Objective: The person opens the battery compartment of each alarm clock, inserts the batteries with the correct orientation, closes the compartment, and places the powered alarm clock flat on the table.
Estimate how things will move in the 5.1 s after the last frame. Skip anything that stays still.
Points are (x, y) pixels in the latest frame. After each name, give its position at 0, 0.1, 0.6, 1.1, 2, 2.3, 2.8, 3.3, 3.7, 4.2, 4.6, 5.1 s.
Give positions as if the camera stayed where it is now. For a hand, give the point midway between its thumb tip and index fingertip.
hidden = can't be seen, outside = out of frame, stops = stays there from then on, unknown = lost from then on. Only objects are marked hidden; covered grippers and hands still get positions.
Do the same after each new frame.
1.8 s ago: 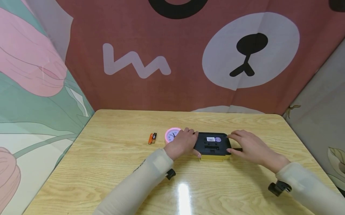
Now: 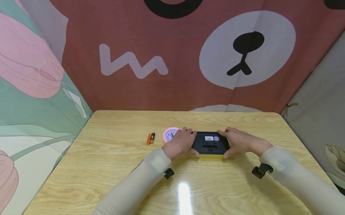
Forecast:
left hand: (200, 144) (200, 143) (200, 144) (200, 143) (196, 135) (190, 132) (178, 132) (166, 131) (158, 132) (150, 132) (150, 133) (150, 136)

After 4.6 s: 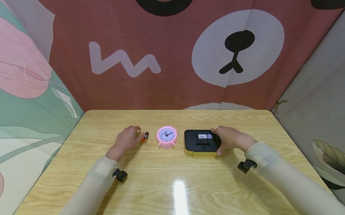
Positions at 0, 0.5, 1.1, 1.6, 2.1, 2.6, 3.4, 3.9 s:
orange battery: (142, 139) (142, 136) (141, 136) (139, 133) (141, 131) (147, 132) (159, 130) (171, 130)
left hand: (143, 133) (143, 135) (140, 138) (139, 134) (142, 133) (149, 135) (161, 133) (173, 132)

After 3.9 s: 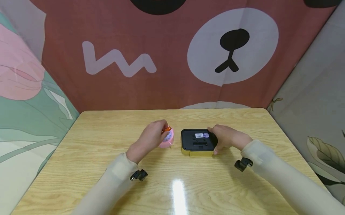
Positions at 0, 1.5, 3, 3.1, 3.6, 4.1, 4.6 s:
orange battery: (167, 130) (182, 131) (199, 138) (199, 138) (200, 141) (201, 142) (201, 144)
left hand: (169, 132) (186, 133) (202, 141) (202, 142) (203, 143) stops

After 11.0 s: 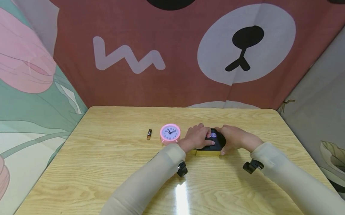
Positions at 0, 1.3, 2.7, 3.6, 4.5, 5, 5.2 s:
left hand: (212, 142) (212, 142) (208, 143) (204, 135) (200, 139) stops

